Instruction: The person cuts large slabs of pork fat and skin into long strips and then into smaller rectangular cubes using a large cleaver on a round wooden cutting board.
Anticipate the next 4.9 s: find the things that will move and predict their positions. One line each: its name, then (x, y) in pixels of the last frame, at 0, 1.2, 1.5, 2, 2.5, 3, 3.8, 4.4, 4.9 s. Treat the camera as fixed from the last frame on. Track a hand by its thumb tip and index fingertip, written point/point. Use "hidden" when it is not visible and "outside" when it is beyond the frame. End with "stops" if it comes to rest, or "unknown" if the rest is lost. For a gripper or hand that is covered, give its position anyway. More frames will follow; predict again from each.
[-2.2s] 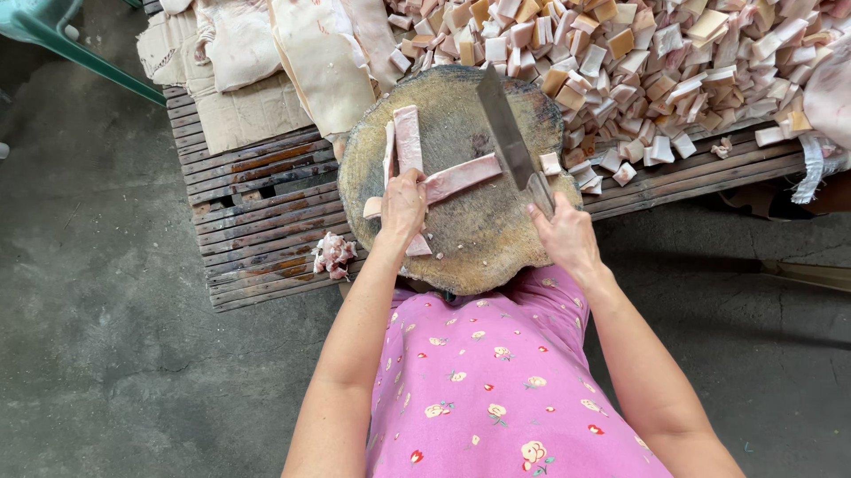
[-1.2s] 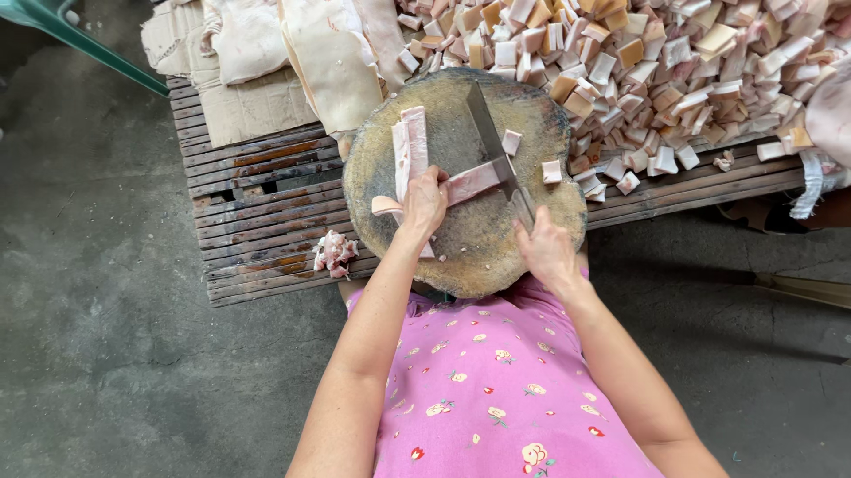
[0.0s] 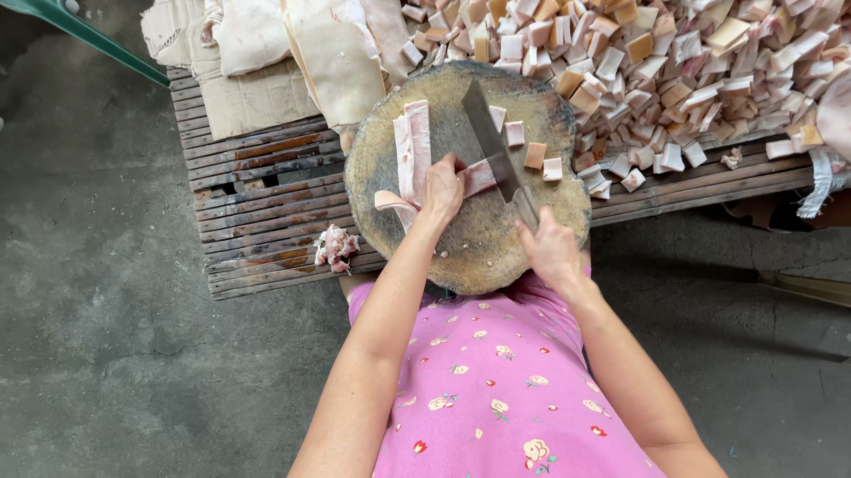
large steel cleaver: (497, 150) (528, 102) (483, 158) (583, 140) (537, 146) (526, 141) (554, 163) stops
handful of pork fat cubes: (519, 142) (519, 142) (519, 142) (519, 142) (528, 134) (491, 134) hidden hidden hidden
left hand: (462, 171)/(460, 169) (479, 185)/(466, 165) (468, 183)/(462, 166) (466, 146)/(460, 128) (525, 147)/(500, 125) (480, 134)/(476, 124) (460, 138)/(450, 116) (492, 197)/(490, 172) (482, 179)/(479, 183)
right hand: (513, 220)/(534, 217) (534, 212)/(547, 210) (499, 224)/(519, 221) (576, 222)/(588, 224) (521, 225)/(531, 227) (527, 233)/(534, 236) (558, 241)/(574, 237) (559, 240)/(576, 233) (559, 236)/(574, 230)

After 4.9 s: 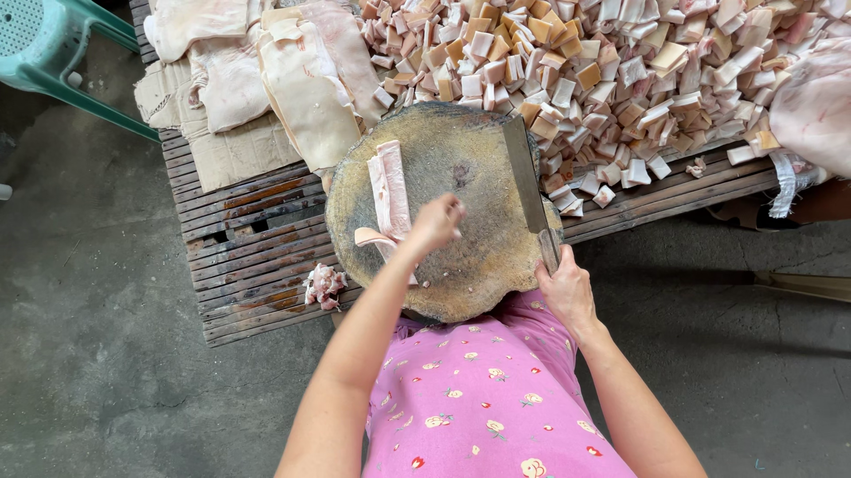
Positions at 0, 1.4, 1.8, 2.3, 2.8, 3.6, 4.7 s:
large steel cleaver: (527, 183) (542, 192) (536, 187) (501, 165) (484, 179) (497, 127) (475, 138)
long pork fat strip: (379, 194) hidden (465, 193) (457, 194) (449, 203) stops
left hand: (462, 209)/(460, 212) (419, 174)/(416, 132) (424, 206)/(422, 195) (415, 206)/(415, 201) (415, 206)/(416, 201) (434, 203)/(432, 200) (443, 200)/(442, 201)
right hand: (539, 259)/(554, 251) (550, 265)/(565, 264) (547, 252)/(559, 254) (517, 228)/(537, 226) (500, 236)/(519, 234) (516, 224)/(532, 222) (500, 239)/(516, 232)

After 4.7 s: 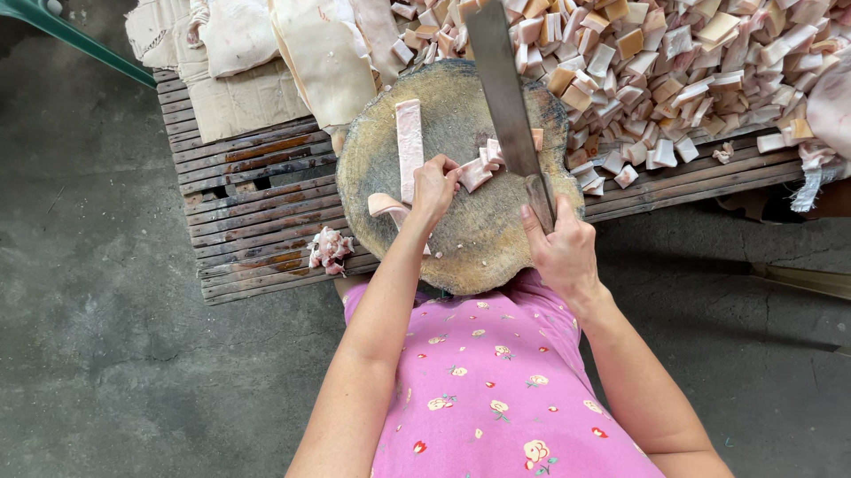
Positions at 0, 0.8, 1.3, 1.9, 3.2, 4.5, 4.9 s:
large steel cleaver: (508, 104) (578, 138) (582, 153) (575, 152) (572, 157) (495, 134) (552, 85)
flat pork fat strip: (411, 147) (411, 147) (411, 147) (411, 147) (515, 130) (471, 167) (470, 173)
handful of pork fat cubes: (495, 154) (511, 148) (507, 136) hidden hidden hidden hidden
left hand: (458, 171)/(456, 171) (512, 162)/(484, 128) (528, 161)/(532, 147) outside (477, 127)/(477, 114) (435, 178)/(430, 174) (444, 177)/(439, 173)
right hand: (525, 215)/(540, 208) (569, 223)/(582, 227) (571, 229)/(582, 238) (567, 233)/(582, 240) (570, 235)/(584, 238) (509, 201)/(528, 194) (548, 195)/(559, 195)

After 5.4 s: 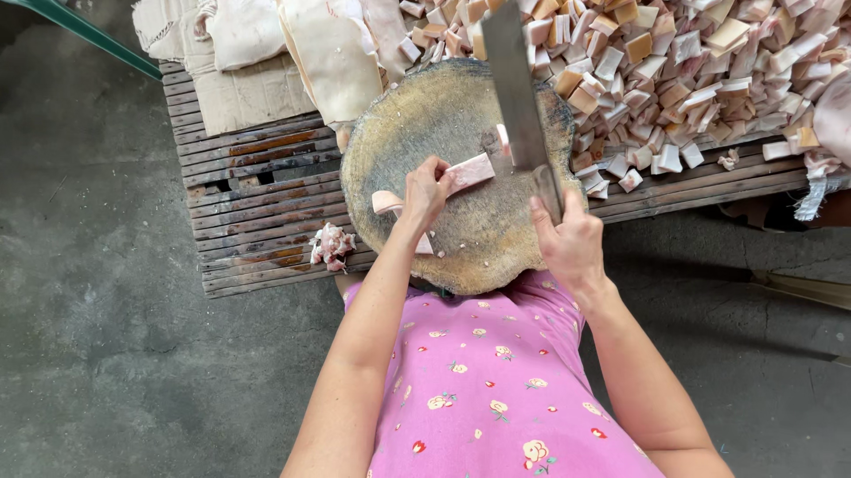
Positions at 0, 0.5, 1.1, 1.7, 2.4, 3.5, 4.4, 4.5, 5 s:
large steel cleaver: (519, 100) (500, 137) (486, 149) (476, 184) (511, 160) (471, 152) (485, 106) (450, 144) (535, 126)
curled pork fat strip: (390, 203) (390, 203) (390, 203) (410, 216) (448, 179) (440, 183) (450, 185) (449, 187) (448, 196)
left hand: (450, 174)/(446, 170) (455, 175)/(451, 171) (458, 182)/(455, 168) (399, 203)/(402, 185) (423, 180)/(421, 187) (425, 185)/(422, 183) (435, 183)/(436, 178) stops
right hand: (535, 206)/(549, 205) (517, 215)/(529, 219) (511, 219)/(520, 223) (506, 254)/(522, 255) (527, 235)/(542, 236) (496, 223)/(513, 220) (498, 226)/(514, 219) (477, 232)/(497, 226) (539, 217)/(544, 225)

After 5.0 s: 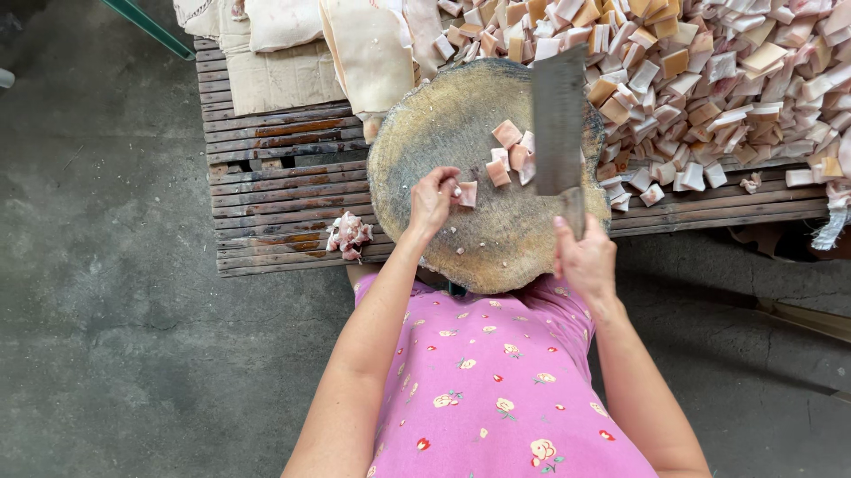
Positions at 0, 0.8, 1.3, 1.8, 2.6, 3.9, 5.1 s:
large steel cleaver: (560, 130) (533, 126) (600, 13) (549, 158) (563, 149) (529, 150) (530, 113)
handful of pork fat cubes: (513, 154) (569, 78) hidden hidden hidden hidden hidden
white pork skin slab: (370, 56) (370, 56) (370, 56) (370, 56) (370, 49) (473, 164) (455, 165)
left hand: (450, 179)/(455, 172) (515, 145)/(496, 91) outside (311, 121)/(309, 112) (374, 95)/(362, 42) (428, 175)/(411, 149) (391, 182)/(398, 156)
right hand: (556, 220)/(560, 229) (532, 208)/(542, 210) (581, 133)/(593, 130) (555, 231)/(571, 225) (563, 223)/(578, 222) (541, 224)/(559, 213) (545, 184)/(555, 189)

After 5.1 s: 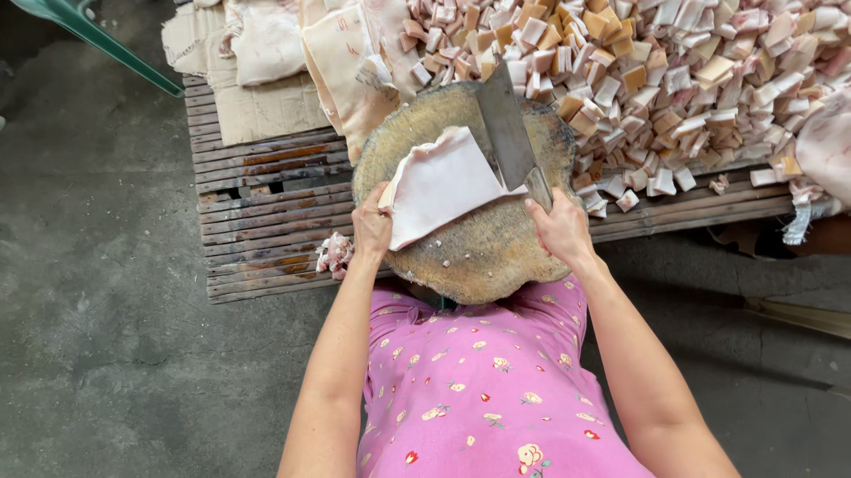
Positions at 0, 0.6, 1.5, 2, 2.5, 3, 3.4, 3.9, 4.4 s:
large steel cleaver: (509, 135) (516, 160) (478, 120) (522, 91) (464, 149) (486, 157) (460, 167) (453, 147) (493, 97)
white pork skin slab: (441, 186) (442, 186) (437, 188) (442, 179) (434, 195) (438, 178) (433, 184) (425, 189) (420, 191)
left hand: (382, 204)/(388, 180) (381, 198)/(385, 179) (390, 199)/(394, 179) (399, 180)/(403, 165) (398, 199)/(408, 181) (413, 175)/(404, 163) (411, 176)/(404, 162) (401, 179)/(394, 167) (392, 176)/(385, 166)
right hand: (527, 201)/(538, 205) (531, 228)/(544, 233) (501, 191)/(516, 193) (527, 210)/(543, 208) (486, 216)/(505, 210) (510, 231)/(524, 231) (483, 235)/(500, 228) (479, 209)/(496, 208) (483, 229)/(496, 220)

